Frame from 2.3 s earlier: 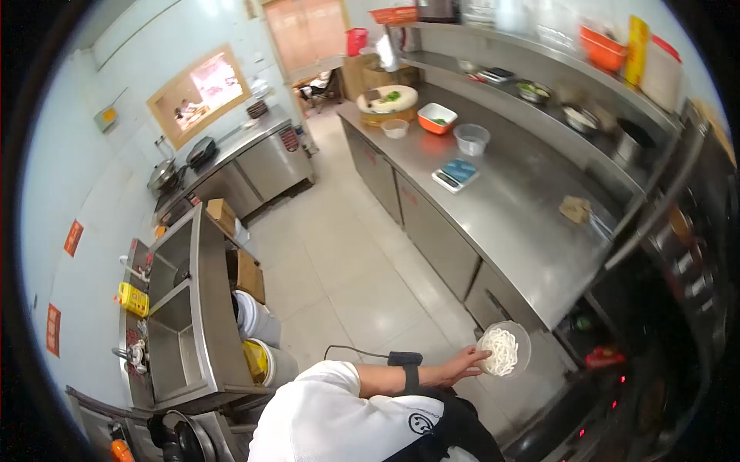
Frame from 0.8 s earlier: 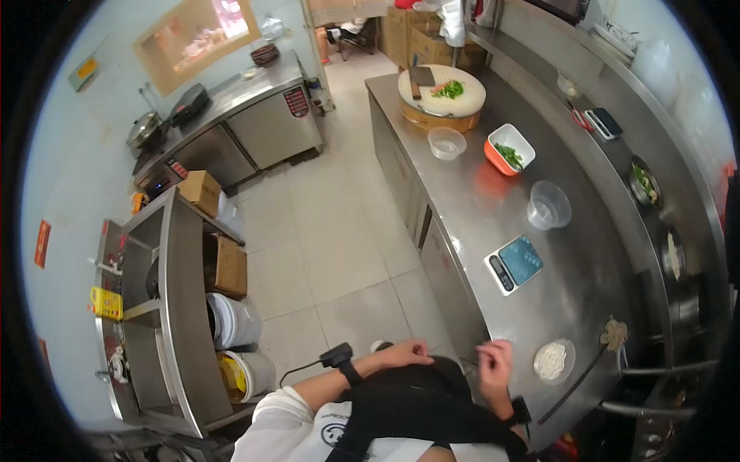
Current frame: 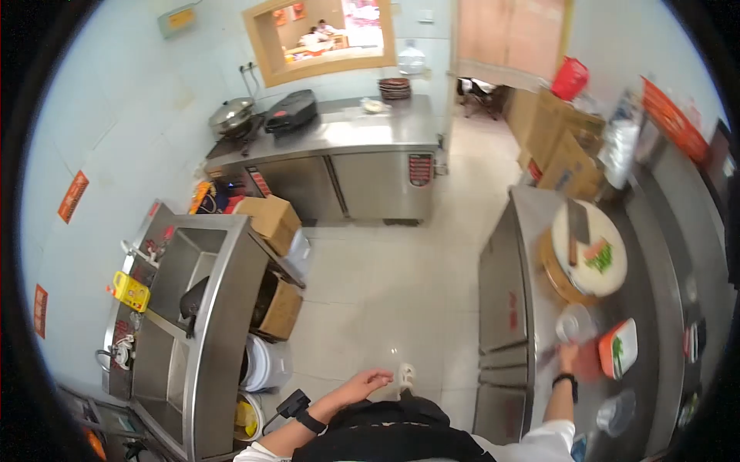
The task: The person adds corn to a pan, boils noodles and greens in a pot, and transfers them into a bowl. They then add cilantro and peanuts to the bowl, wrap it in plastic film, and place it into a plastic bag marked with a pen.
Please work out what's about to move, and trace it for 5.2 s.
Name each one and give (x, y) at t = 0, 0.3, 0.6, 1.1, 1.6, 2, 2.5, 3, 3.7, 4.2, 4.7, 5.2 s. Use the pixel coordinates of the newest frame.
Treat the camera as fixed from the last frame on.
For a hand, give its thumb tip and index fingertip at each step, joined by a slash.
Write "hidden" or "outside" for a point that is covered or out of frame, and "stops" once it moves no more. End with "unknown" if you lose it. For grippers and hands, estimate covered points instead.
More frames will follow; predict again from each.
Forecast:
small empty clear plastic bowl: (575, 325) (540, 303) (425, 219) (319, 137) (312, 131) stops
black electric griddle lid: (291, 106) (291, 106) (291, 106) (291, 106) (291, 106) (291, 106) (291, 106) (291, 106) (289, 71) (302, 77) stops
left hand: (388, 383)/(394, 378) (357, 320)/(365, 321) (344, 257)/(352, 259) (280, 160)/(285, 159) (269, 131)/(272, 131) (277, 124)/(277, 130) (278, 126)/(278, 127) (276, 120)/(276, 122) (270, 111)/(271, 112) (274, 128)/(275, 128) (275, 131)/(276, 132) unknown
right hand: (560, 346)/(568, 337) (537, 328)/(540, 325) (433, 240)/(435, 237) (329, 135)/(329, 135) (320, 119)/(319, 121) (311, 97)/(319, 103) (309, 93)/(313, 103) (301, 92)/(307, 92) (290, 51)/(289, 48) (300, 47)/(300, 42) (290, 115)/(287, 114) (300, 113)/(297, 111)

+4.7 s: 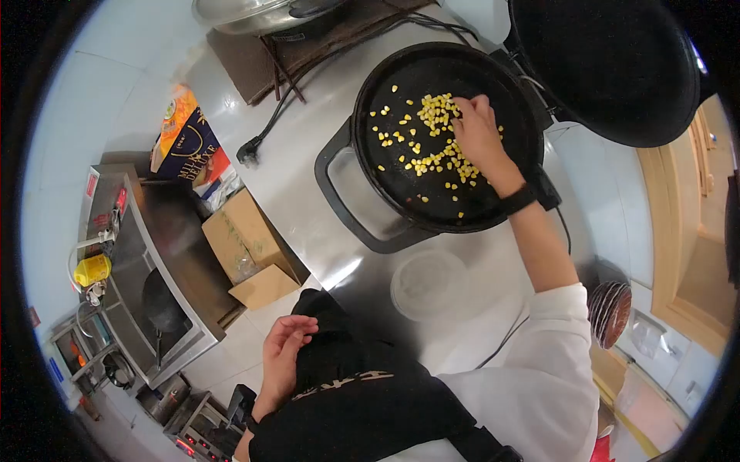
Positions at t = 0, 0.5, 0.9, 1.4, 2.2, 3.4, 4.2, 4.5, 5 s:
small empty clear plastic bowl: (429, 285) (429, 285) (429, 285) (429, 285) (429, 285) (199, 401) outside outside outside
black electric griddle lid: (604, 64) (604, 64) (604, 64) (604, 64) (607, 72) (343, 284) hidden hidden outside
right hand: (455, 122)/(452, 108) (483, 160)/(483, 141) (484, 157)/(488, 138) (490, 161)/(483, 143) unknown

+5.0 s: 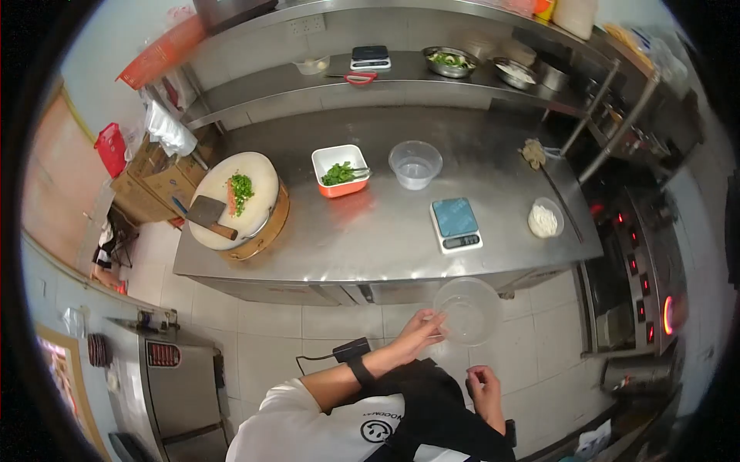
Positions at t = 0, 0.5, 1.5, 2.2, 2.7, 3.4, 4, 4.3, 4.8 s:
clear plastic noodle bowl: (546, 218) (546, 218) (546, 218) (546, 218) (547, 220) (661, 271) (690, 292) (691, 297) (694, 303)
small empty clear plastic bowl: (466, 311) (430, 242) (308, 222) (308, 222) hidden hidden hidden hidden hidden
long dark chopsticks: (562, 202) (562, 202) (562, 202) (557, 191) (619, 263) (676, 368) (701, 322) (698, 324) (695, 335)
white noodles: (543, 221) (543, 221) (543, 221) (543, 221) (542, 222) (653, 272) (682, 293) (682, 298) (683, 307)
left hand: (439, 316)/(440, 315) (409, 250)/(410, 258) (303, 244)/(309, 248) (530, 238)/(529, 239) (534, 232)/(529, 231) (655, 265)/(651, 266) (685, 294)/(684, 286) (686, 302)/(688, 290) (686, 306)/(693, 296)
right hand: (472, 376)/(472, 373) (505, 270)/(505, 266) (423, 274)/(422, 269) (569, 222)/(573, 216) (616, 274)/(609, 268) (672, 388)/(671, 380) (700, 339)/(696, 337) (696, 333)/(694, 329) (693, 337)/(692, 333)

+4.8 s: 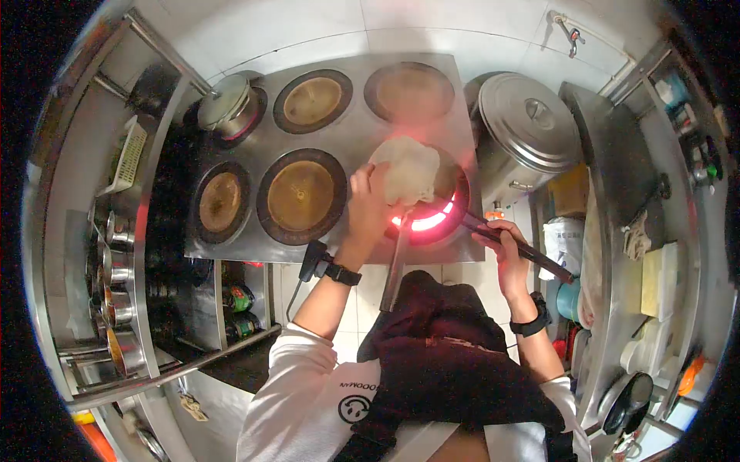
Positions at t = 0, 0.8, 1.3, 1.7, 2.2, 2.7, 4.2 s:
clear plastic noodle bowl: (405, 173) (356, 176) (338, 232) (355, 238) (337, 233) (541, 277) hidden
long dark chopsticks: (509, 243) (513, 223) (476, 208) (475, 203) (481, 207) (652, 294) (655, 350)
left hand: (401, 202)/(384, 165) (337, 215)/(341, 192) (318, 260)/(328, 247) (327, 262)/(340, 250) (314, 260)/(328, 243) (517, 291)/(520, 282) (591, 365)/(589, 356)
right hand: (508, 230)/(493, 225) (489, 213)/(479, 212) (479, 196)/(468, 201) (502, 194)/(490, 200) (516, 208)/(501, 214) (643, 313)/(633, 302) (634, 324)/(632, 321)

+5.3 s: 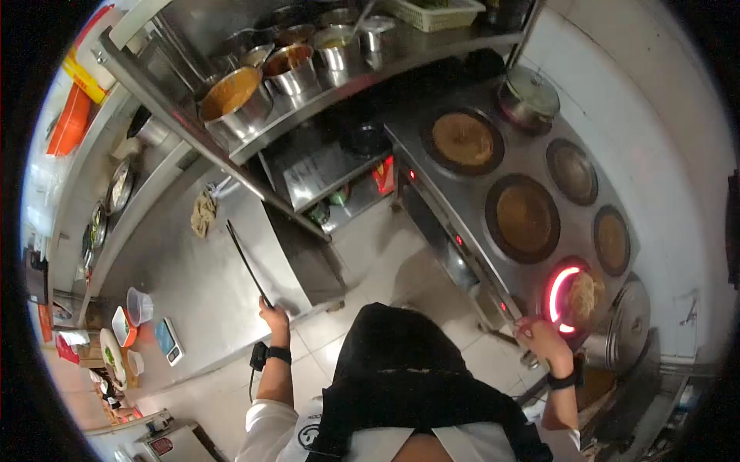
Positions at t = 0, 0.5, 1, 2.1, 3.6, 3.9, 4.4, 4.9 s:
long dark chopsticks: (251, 268) (236, 259) (227, 259) stops
bunch of green lettuce leaves: hidden outside hidden (423, 10) (430, 17) outside outside outside
left hand: (275, 307)/(260, 298) (256, 297)/(239, 290) (262, 244)/(261, 237) (271, 153)/(272, 154) (291, 131)/(292, 127) (287, 129)/(289, 131) (283, 142)/(286, 138) (300, 145)/(307, 141)
right hand: (520, 334)/(521, 327) (482, 94)/(480, 84) (513, 32)/(515, 35) (431, 14)/(442, 12) (440, 8)/(447, 9) outside outside outside

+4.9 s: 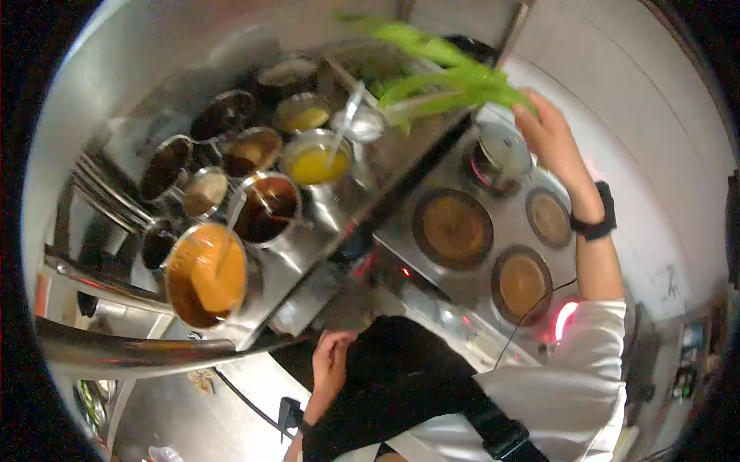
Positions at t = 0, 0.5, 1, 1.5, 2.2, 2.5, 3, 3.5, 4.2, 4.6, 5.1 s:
long dark chopsticks: (245, 398) (245, 398) (245, 398) (245, 398) (245, 398) (245, 398) (254, 400) (262, 402) (520, 389) (622, 347) (617, 359)
bunch of green lettuce leaves: (445, 75) (513, 296) (518, 403) (568, 384) (598, 339) (582, 333) stops
left hand: (344, 341)/(351, 336) (456, 391)/(457, 370) (555, 385)/(553, 375) (580, 395)/(575, 389) (605, 330)/(604, 331) (595, 325)/(594, 322) (494, 405)/(491, 399) (321, 443)/(307, 453) (558, 444)/(557, 435) (551, 424)/(550, 420) (574, 373)/(577, 363)
right hand: (510, 112)/(504, 107) (467, 386)/(462, 379) (541, 399)/(543, 382) (600, 373)/(598, 374) (616, 337)/(609, 332) (605, 330)/(599, 328) (584, 347)/(582, 338) (599, 358)/(596, 350) (527, 434)/(524, 435) (635, 353)/(627, 348) (631, 360)/(624, 359)

